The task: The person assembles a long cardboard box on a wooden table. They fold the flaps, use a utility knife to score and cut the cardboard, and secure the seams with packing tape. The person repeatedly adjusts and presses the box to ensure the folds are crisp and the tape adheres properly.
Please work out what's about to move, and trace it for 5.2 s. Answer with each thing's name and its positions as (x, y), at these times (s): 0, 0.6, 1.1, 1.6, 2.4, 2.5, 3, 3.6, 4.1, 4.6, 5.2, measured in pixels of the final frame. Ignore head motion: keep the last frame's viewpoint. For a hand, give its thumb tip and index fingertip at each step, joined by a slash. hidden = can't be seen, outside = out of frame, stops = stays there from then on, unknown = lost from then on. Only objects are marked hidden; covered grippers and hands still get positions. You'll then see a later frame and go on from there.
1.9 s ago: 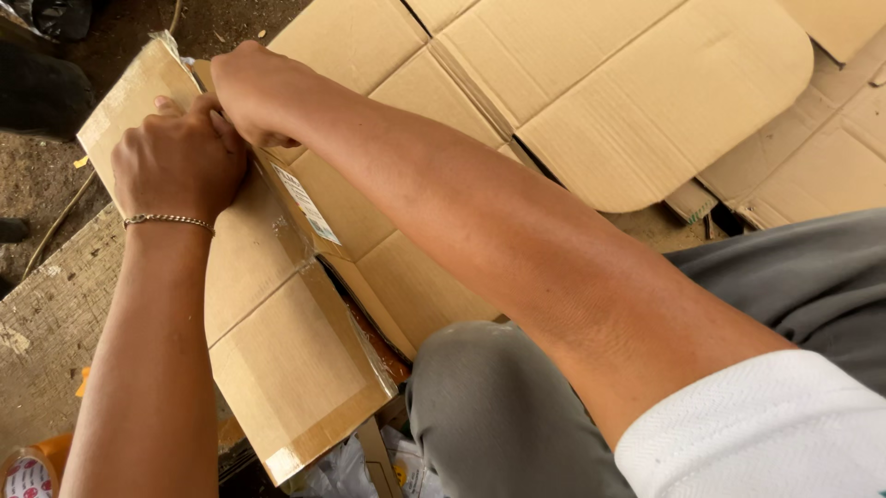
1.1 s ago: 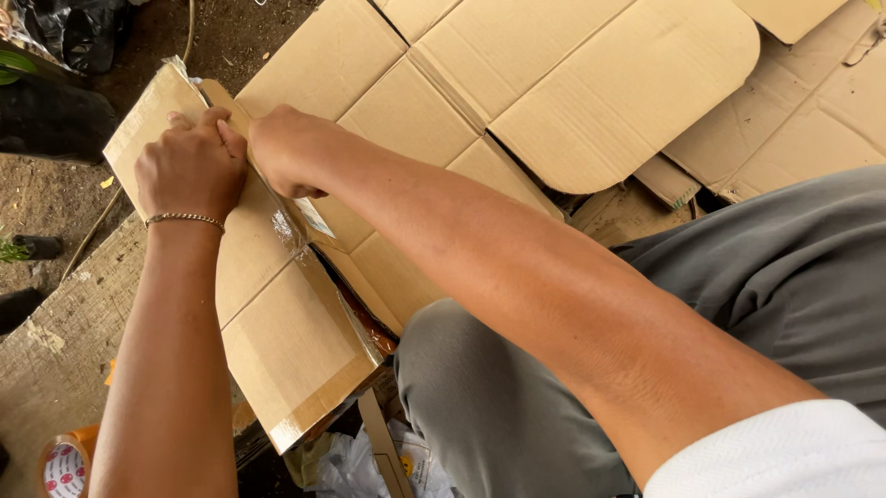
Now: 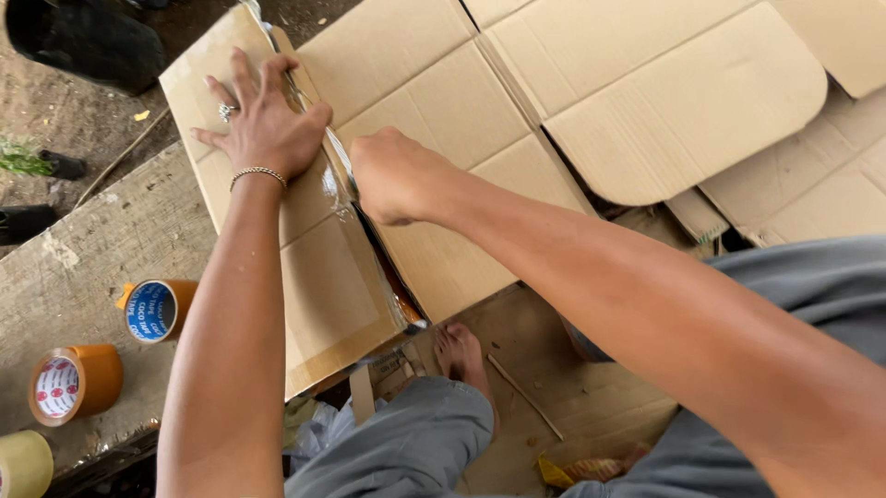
long cardboard box: (298, 208) (307, 203) (305, 200) (302, 206) (296, 206) (300, 205) (304, 202) (308, 185) (311, 184) stops
blue utility knife: hidden (441, 319) (519, 377) (366, 77) hidden hidden hidden (436, 292) (518, 416) (613, 31) (643, 77)
left hand: (322, 121)/(295, 68) (318, 122)/(297, 71) (321, 122)/(299, 69) (326, 119)/(296, 65) (320, 126)/(280, 62) (320, 126)/(281, 64) (335, 107)/(297, 65) (328, 111)/(295, 60) (328, 113)/(293, 55) (334, 108)/(295, 53) (335, 109)/(297, 54)
right hand: (392, 197)/(391, 192) (470, 354)/(455, 337) (560, 411)/(552, 398) (368, 78)/(361, 61) (287, 56)/(284, 40) (299, 66)/(291, 39) (362, 107)/(344, 86) (464, 304)/(444, 291) (531, 415)/(510, 382) (616, 87)/(612, 31) (323, 139)/(322, 120)

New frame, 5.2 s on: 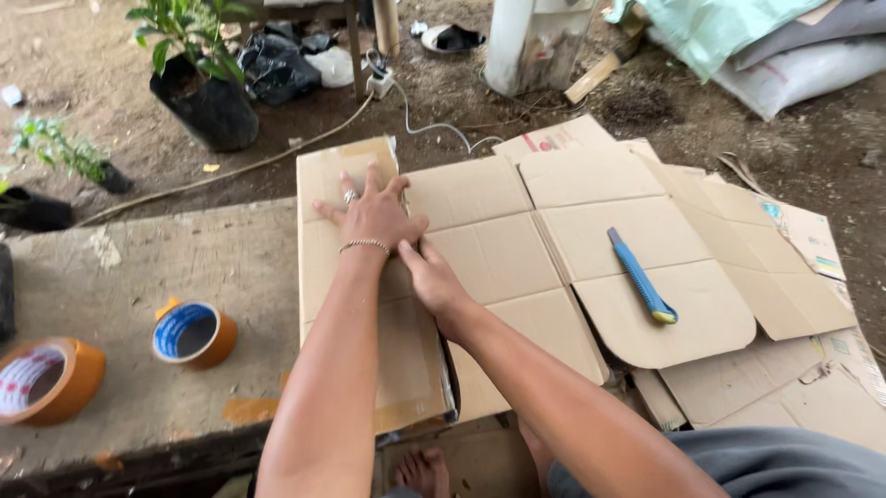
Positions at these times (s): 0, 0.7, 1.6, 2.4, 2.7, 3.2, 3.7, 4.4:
long cardboard box: (374, 277) (365, 279) (365, 276) (366, 279) (367, 287) (405, 276) (408, 275) (422, 267)
left hand: (421, 227)/(406, 183) (336, 317)/(305, 259) (345, 344)/(296, 280) (348, 346)/(317, 287) (331, 351)/(299, 280) (425, 333)/(368, 246) (422, 333)/(372, 244) (470, 311)/(433, 235)
right hand: (405, 243)/(401, 230) (405, 273)/(412, 233) (422, 299)/(424, 254) (428, 286)/(431, 302) (435, 292)/(429, 319) (468, 305)/(443, 319) (470, 300)/(472, 309) (479, 316)/(495, 303)

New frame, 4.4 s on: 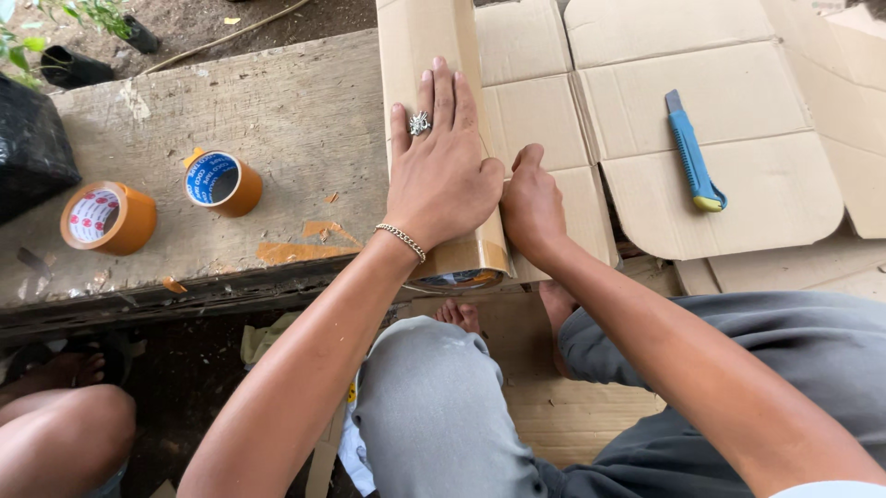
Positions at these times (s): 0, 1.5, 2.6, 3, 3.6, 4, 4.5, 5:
long cardboard box: (440, 118) (445, 119) (466, 118) (460, 126) (444, 109) (463, 113) (519, 120) (425, 119)
left hand: (486, 166)/(448, 74) (426, 35)/(384, 27) (458, 32)/(417, 13) (414, 121)/(413, 86) (415, 194)/(419, 164) (422, 206)/(422, 154) (496, 222)/(463, 143) (419, 278)/(430, 237)
right hand: (506, 178)/(525, 165) outside (499, 15)/(461, 13) (491, 15)/(469, 12) (507, 171)/(494, 126) (544, 200)/(506, 160) (552, 212)/(491, 223) (506, 176)/(484, 136)

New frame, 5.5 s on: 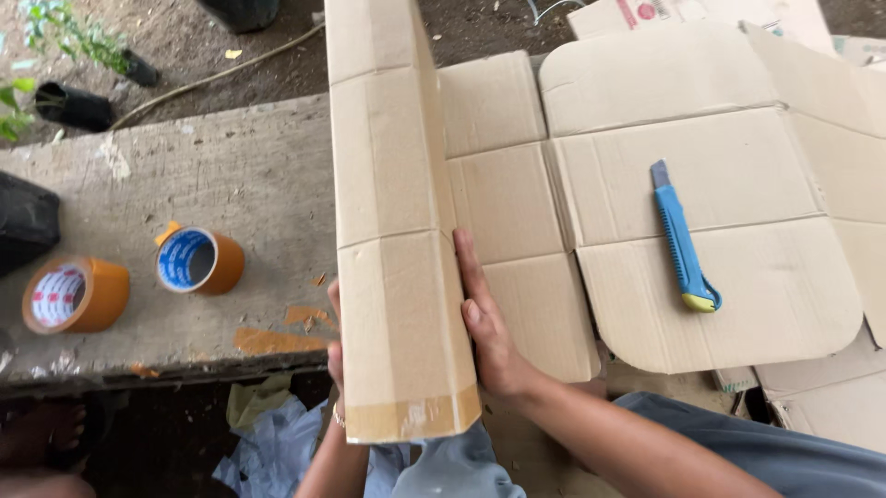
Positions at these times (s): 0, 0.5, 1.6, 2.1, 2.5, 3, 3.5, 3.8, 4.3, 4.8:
long cardboard box: (395, 187) (389, 183) (424, 194) (409, 210) (391, 215) (408, 206) (395, 185) (389, 185) (393, 196) (406, 182)
left hand: (338, 334)/(360, 255) (373, 231)/(363, 169) (353, 189)/(356, 156) (327, 101)/(372, 79) (311, 117)/(369, 97) (345, 205)/(371, 174) (334, 249)/(390, 213) (333, 278)/(382, 253) (394, 282)/(373, 187) (457, 215)/(410, 97)
right hand: (468, 304)/(458, 235) (473, 252)/(451, 215) (418, 47)/(408, 1) (442, 51)/(433, 22) (433, 61)/(429, 40) (439, 52)/(428, 25) (442, 145)/(420, 127) (474, 278)/(458, 230) (477, 303)/(467, 239) (480, 305)/(465, 250)

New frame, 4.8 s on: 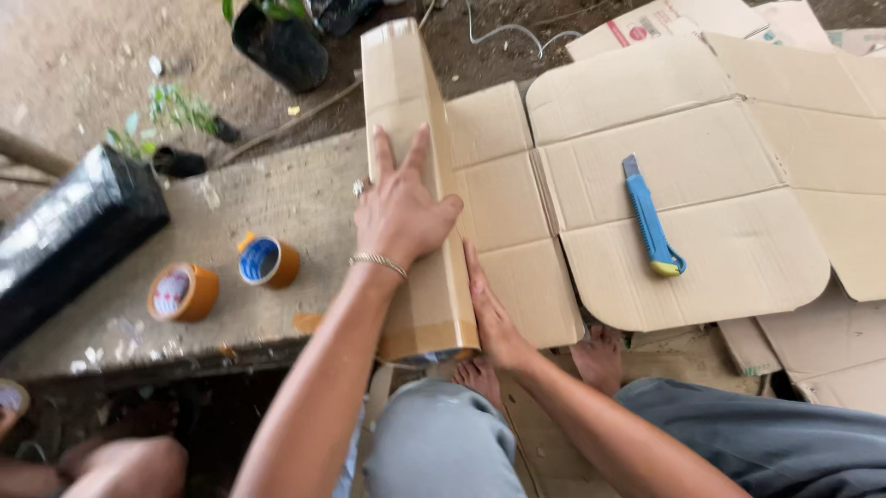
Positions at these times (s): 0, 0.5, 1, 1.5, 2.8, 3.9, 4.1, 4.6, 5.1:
blue utility knife: (651, 217) (651, 217) (651, 217) (651, 217) (458, 120) (453, 119) (451, 120) (454, 115) (458, 110)
left hand: (452, 207)/(414, 123) (463, 202)/(472, 169) (460, 203)/(465, 184) (464, 201)/(468, 176) (455, 220)/(421, 136) (453, 221)/(423, 134) (454, 223)/(425, 134) (455, 223)/(425, 135) (450, 225)/(419, 140)
right hand: (480, 282)/(471, 244) (551, 341)/(480, 337) (567, 336)/(501, 359) (613, 220)/(651, 187) (452, 135)/(445, 150) (453, 137)/(458, 133) (455, 138)/(455, 142) (460, 131)/(461, 139) (449, 103)/(447, 105)

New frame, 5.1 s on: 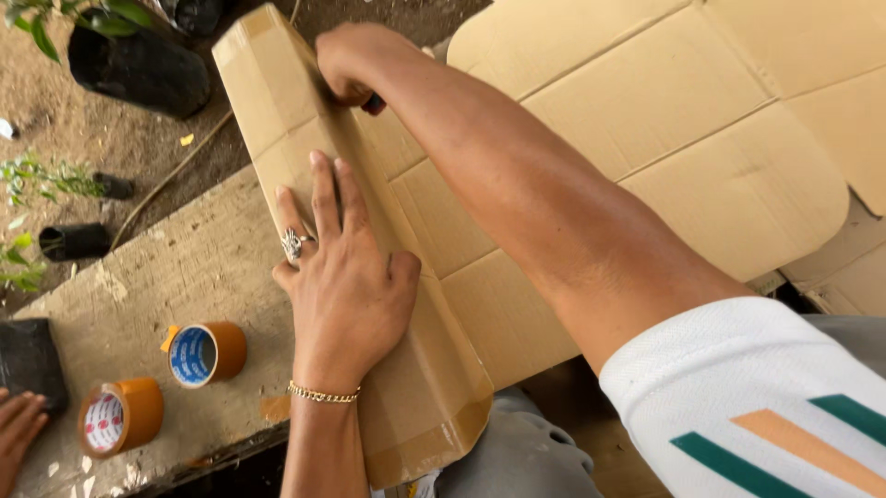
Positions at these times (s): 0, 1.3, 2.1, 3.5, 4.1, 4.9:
long cardboard box: (353, 242) (349, 246) (352, 243) (354, 240) (350, 239) (355, 217)
blue utility knife: (368, 100) hidden hidden (407, 154) (421, 187) (461, 272)
left hand: (402, 261)/(329, 166) (401, 264)/(330, 164) (400, 269)/(327, 167) (398, 247)/(333, 153) (388, 240)/(324, 150) (403, 212)/(339, 131)
right hand: (355, 93)/(354, 95) (345, 105)/(335, 89) (339, 108)/(328, 91) (395, 146)/(396, 146) (417, 176)/(417, 175) (456, 265)/(472, 271)

